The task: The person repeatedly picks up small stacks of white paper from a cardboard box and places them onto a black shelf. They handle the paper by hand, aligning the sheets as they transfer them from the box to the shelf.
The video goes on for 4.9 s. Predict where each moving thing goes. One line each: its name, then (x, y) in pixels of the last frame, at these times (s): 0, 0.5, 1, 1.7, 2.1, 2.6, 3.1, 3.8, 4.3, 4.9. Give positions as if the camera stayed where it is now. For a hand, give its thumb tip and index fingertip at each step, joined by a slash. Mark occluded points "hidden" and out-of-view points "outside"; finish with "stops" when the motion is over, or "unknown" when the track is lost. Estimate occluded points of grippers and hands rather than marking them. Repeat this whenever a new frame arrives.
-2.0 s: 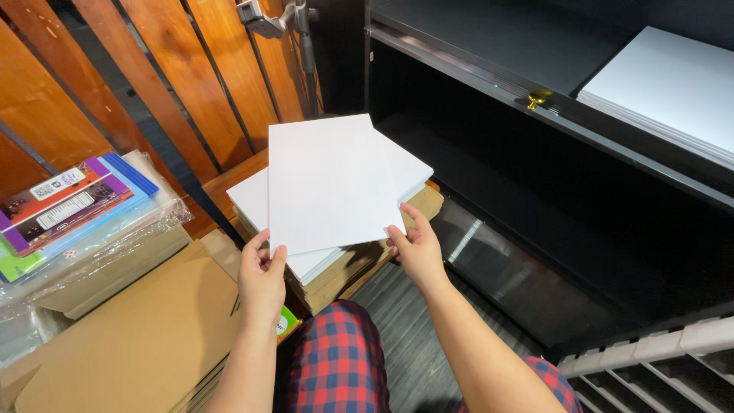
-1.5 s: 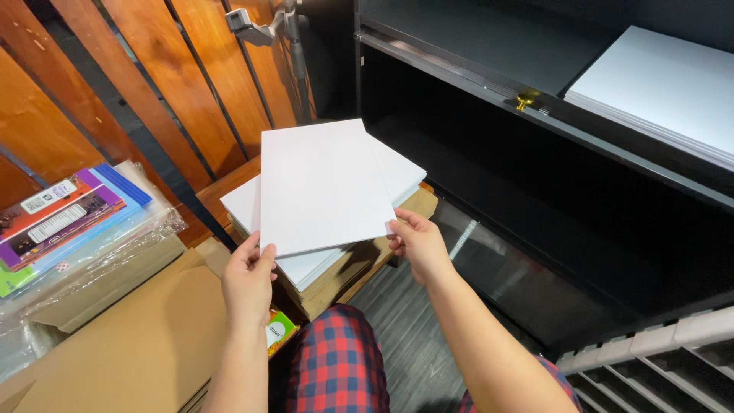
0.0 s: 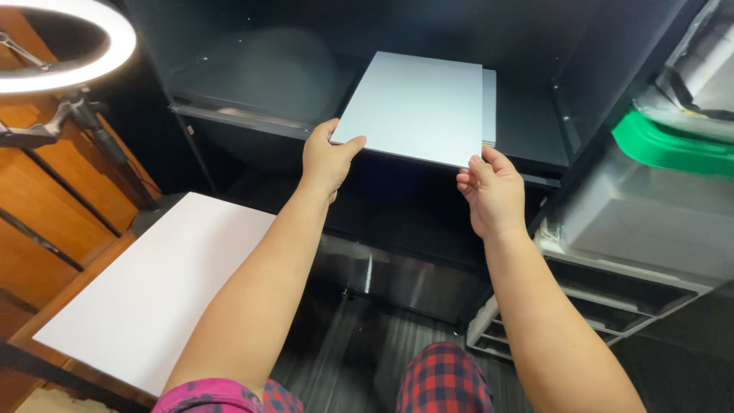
small stack of white paper: (417, 106) (431, 111) (434, 111) (436, 99) stops
left hand: (365, 139)/(337, 125) (382, 141)/(356, 128) (369, 148)/(360, 128) (380, 128)/(372, 117) (380, 126)/(373, 115) (371, 122)/(371, 114) (370, 122)/(370, 115) (371, 123)/(372, 116) (372, 126)/(366, 113) (213, 288)/(201, 273)
right hand: (473, 158)/(475, 146) (486, 161)/(490, 153) (486, 171)/(489, 156) (491, 146)/(489, 138) (490, 143)/(487, 134) (490, 144)/(488, 135) (491, 142)/(491, 135) (492, 142)/(491, 136) (493, 143)/(495, 132) (397, 187)/(396, 179)

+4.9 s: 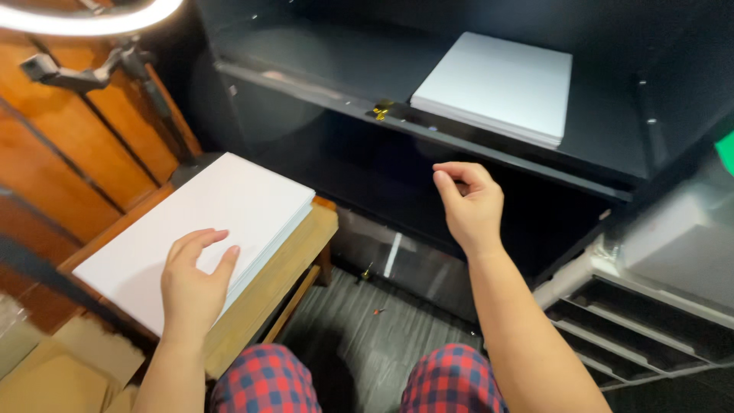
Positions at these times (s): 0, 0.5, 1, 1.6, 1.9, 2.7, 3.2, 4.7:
small stack of white paper: (201, 229) (201, 229) (201, 229) (201, 229) (201, 229) (202, 239) (192, 248) (208, 236)
left hand: (238, 251)/(228, 235) (191, 305)/(175, 288) (197, 309)/(183, 289) (192, 309)/(183, 288) (132, 280)/(124, 267) (93, 277)/(70, 269) (108, 306)/(78, 305) (142, 323)/(121, 309)
right hand: (439, 174)/(439, 166) (287, 252)/(283, 242) (240, 297)/(228, 268) (246, 301)/(231, 271) (238, 302)/(234, 273) (226, 313)/(240, 279) (241, 300)/(258, 265) (280, 276)/(290, 245)

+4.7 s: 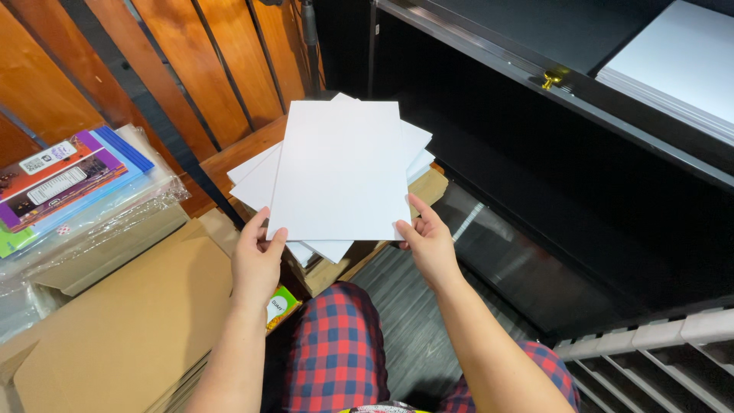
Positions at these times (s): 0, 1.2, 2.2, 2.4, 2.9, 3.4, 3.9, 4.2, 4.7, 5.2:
small stack of white paper: (342, 169) (341, 166) (445, 75) (548, 49) (694, 71) (720, 88) (725, 90) outside outside outside
left hand: (281, 231)/(264, 214) (281, 231)/(264, 212) (360, 158)/(333, 125) (441, 115)/(416, 86) (570, 103)/(550, 75) (600, 109)/(578, 83) (589, 100)/(578, 78) (592, 96)/(590, 77) (623, 82)/(616, 69) (626, 76)/(621, 65)
right hand: (399, 225)/(411, 198) (398, 226)/(410, 200) (516, 167)/(532, 132) (600, 153)/(624, 125) outside outside outside outside outside outside

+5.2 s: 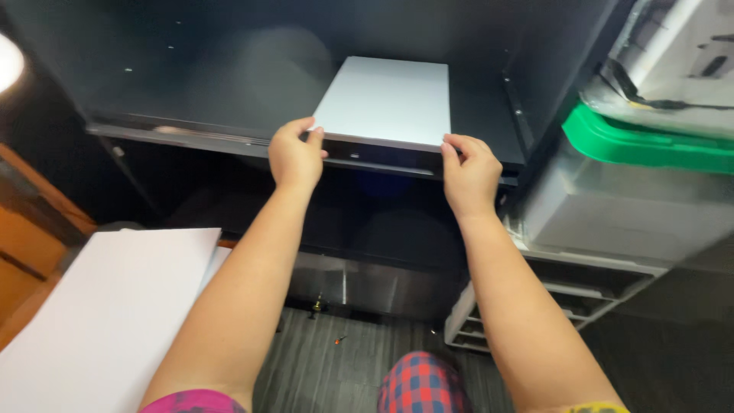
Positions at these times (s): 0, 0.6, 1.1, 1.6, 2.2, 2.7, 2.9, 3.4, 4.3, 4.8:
left hand: (319, 131)/(313, 123) (313, 130)/(314, 123) (314, 129)/(312, 123) (314, 128)/(312, 123) (313, 129)/(313, 123) (312, 129)/(311, 122) (315, 130)/(312, 122) (314, 129)/(312, 121) (313, 129)/(311, 121) (288, 200)/(286, 189)
right hand: (445, 144)/(446, 135) (445, 143)/(449, 135) (448, 142)/(450, 135) (448, 143)/(450, 135) (448, 142)/(450, 136) (450, 146)/(451, 137) (449, 146)/(451, 136) (450, 144)/(452, 135) (450, 144)/(451, 136) (432, 174)/(433, 169)

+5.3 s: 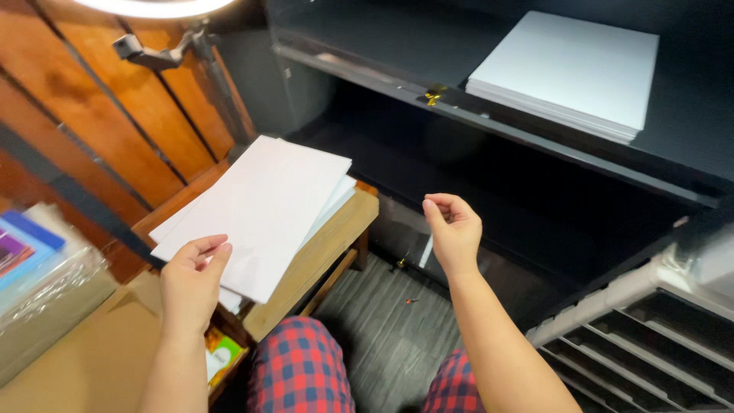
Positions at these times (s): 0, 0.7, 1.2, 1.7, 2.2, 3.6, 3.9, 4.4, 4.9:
left hand: (230, 248)/(222, 237) (242, 279)/(239, 265) (241, 279)/(238, 262) (239, 280)/(237, 262) (233, 277)/(224, 261) (185, 254)/(167, 243) (184, 255)/(170, 246) (188, 272)/(170, 261) (195, 273)/(180, 263)
right hand: (426, 202)/(428, 195) (289, 279)/(292, 253) (263, 301)/(270, 267) (283, 290)/(273, 268) (281, 286)/(280, 262) (279, 276)/(305, 242) (277, 277)/(306, 239) (310, 252)/(320, 225) (318, 242)/(322, 222)

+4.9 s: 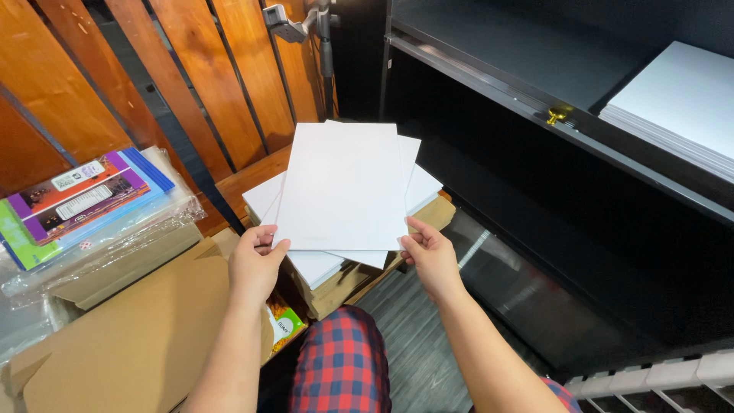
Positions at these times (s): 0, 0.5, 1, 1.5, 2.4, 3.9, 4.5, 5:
small stack of white paper: (342, 185) (341, 184) (340, 183) (341, 184) (348, 179) outside outside outside
left hand: (287, 243)/(273, 231) (285, 245)/(284, 233) (282, 245)/(286, 230) (283, 246)/(286, 230) (285, 236)/(273, 220) (624, 140)/(602, 112) (609, 140)/(599, 114) (614, 130)/(613, 111)
right hand: (403, 239)/(409, 220) (398, 236)/(403, 217) (397, 237)/(401, 220) (397, 238)/(403, 219) (407, 227)/(413, 209) outside outside outside

